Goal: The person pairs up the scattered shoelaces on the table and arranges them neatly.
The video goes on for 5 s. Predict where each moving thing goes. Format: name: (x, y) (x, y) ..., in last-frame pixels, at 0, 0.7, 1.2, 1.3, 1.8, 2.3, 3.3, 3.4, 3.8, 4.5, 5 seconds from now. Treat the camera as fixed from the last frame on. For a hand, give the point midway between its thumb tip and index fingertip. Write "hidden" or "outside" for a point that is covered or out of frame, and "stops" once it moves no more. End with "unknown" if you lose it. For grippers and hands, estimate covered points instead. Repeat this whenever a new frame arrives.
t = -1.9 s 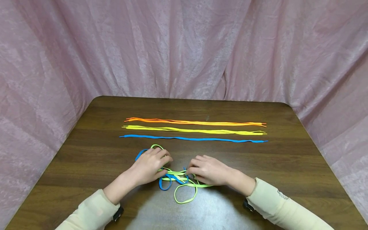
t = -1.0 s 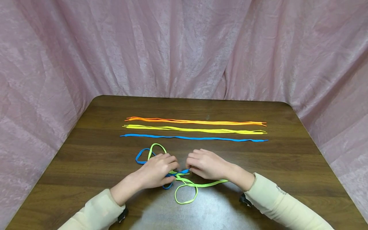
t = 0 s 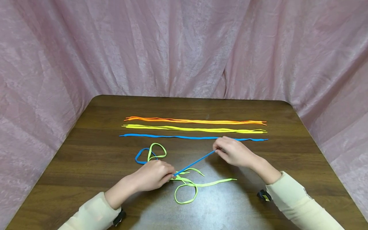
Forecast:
blue shoelace: (179, 172) (188, 166) (199, 161) (201, 161) (205, 157) (202, 152) (197, 144) (197, 143) (196, 140) stops
left hand: (170, 177) (161, 177) (154, 176) (153, 175) (145, 169) (132, 158) (120, 142) (120, 140) (121, 137) stops
right hand: (214, 151) (249, 142) (267, 143) (269, 143) (275, 146) (277, 147) (270, 145) (268, 144) (267, 141) (263, 141) (263, 141)

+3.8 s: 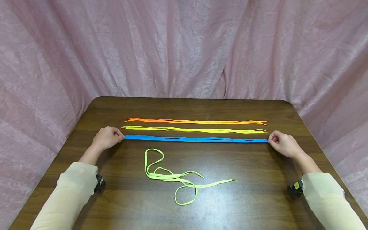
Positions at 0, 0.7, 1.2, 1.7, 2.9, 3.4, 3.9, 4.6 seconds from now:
neon green shoelace: (154, 149) (154, 149) (154, 149) (154, 149) (154, 149) (154, 149) (154, 149) (170, 174)
left hand: (121, 138) (121, 136) (123, 137) (122, 136) (147, 142) (161, 154) (169, 165) (174, 173)
right hand: (268, 140) (263, 141) (263, 141) (262, 140) (217, 150) (198, 163) (192, 171) (192, 159)

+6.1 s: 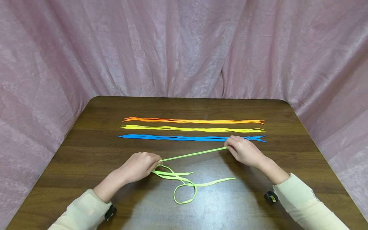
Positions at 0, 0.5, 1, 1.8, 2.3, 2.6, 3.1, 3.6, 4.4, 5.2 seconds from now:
neon green shoelace: (171, 158) (179, 152) (187, 149) (194, 146) stops
left hand: (157, 165) (151, 158) (147, 155) (129, 147) (118, 144) (116, 145) (114, 145) (115, 145) (121, 143) (149, 152)
right hand: (225, 148) (242, 145) (254, 144) (268, 146) (269, 147) (267, 147) (263, 147) (262, 147) (256, 148) (229, 164)

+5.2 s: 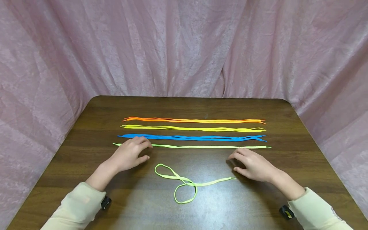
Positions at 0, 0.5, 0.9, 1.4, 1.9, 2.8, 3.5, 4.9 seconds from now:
neon green shoelace: (196, 188) (196, 188) (196, 188) (196, 187) (195, 185) (197, 172) (194, 162) (191, 151)
left hand: (149, 152) (162, 160) (170, 167) (174, 171) (174, 169) (153, 158) (128, 153) (113, 148)
right hand: (229, 164) (219, 179) (222, 177) (221, 175) (220, 174) (238, 163) (253, 156) (265, 151)

